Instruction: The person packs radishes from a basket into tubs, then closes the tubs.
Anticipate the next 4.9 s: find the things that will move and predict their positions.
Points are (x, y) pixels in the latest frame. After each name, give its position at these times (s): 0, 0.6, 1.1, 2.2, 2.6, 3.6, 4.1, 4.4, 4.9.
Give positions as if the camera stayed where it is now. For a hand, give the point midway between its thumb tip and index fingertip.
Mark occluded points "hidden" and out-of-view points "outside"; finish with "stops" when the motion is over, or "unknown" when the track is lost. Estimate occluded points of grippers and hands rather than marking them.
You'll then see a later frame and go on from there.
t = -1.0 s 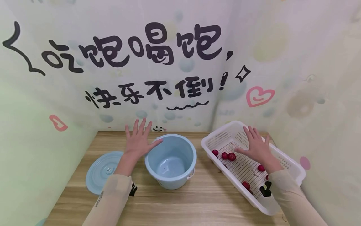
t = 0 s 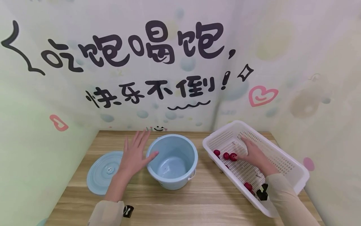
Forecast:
red radish: (234, 157) (234, 157) (234, 157) (235, 153) (234, 150) (224, 148) (215, 148) (209, 148) (201, 149)
left hand: (154, 142) (153, 158) (155, 164) unknown
right hand: (238, 147) (235, 153) (233, 156) (234, 153) (233, 149) (224, 148) (215, 148) (209, 147) (201, 148)

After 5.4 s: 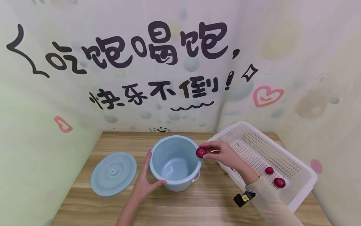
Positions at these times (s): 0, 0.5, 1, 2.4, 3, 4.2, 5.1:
red radish: (201, 153) (169, 170) stops
right hand: (200, 151) (199, 151) (202, 150) (223, 144) (231, 143) (231, 152) (229, 157)

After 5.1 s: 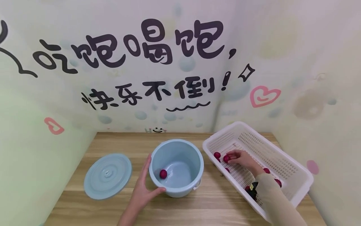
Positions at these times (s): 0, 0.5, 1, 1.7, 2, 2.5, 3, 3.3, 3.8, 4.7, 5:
red radish: (227, 159) (227, 159) (228, 152) (217, 148) (202, 151) (192, 158) (173, 172) stops
right hand: (226, 158) (225, 159) (227, 153) (217, 148) (202, 151) (192, 158) (196, 152) (210, 145) (221, 145) (223, 160) (225, 170)

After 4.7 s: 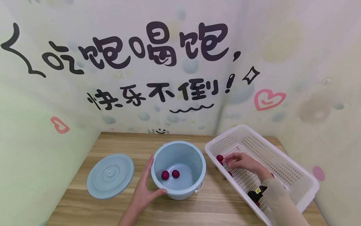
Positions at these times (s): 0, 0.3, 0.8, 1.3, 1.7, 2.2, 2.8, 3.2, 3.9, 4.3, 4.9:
red radish: (230, 173) (230, 172) (230, 172) (230, 168) (232, 163) (232, 156) (225, 152) (215, 152) (198, 157) (169, 187) (169, 187)
right hand: (226, 163) (228, 174) (229, 174) (229, 167) (231, 163) (232, 156) (225, 152) (215, 151) (197, 155) (197, 155) (222, 141)

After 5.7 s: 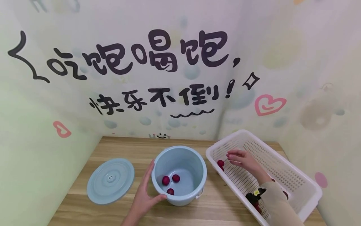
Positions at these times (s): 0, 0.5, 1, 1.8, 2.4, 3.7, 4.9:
red radish: (221, 163) (221, 163) (221, 163) (223, 160) (224, 155) (189, 192) (189, 192)
right hand: (228, 155) (222, 163) (219, 163) (222, 160) (223, 154) (199, 160) (214, 152)

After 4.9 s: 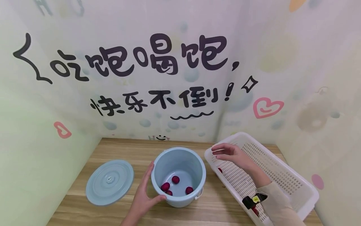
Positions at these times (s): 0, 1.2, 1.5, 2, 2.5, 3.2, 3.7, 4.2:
right hand: (214, 153) (221, 156) (222, 158) (221, 161) (221, 164) (220, 169) stops

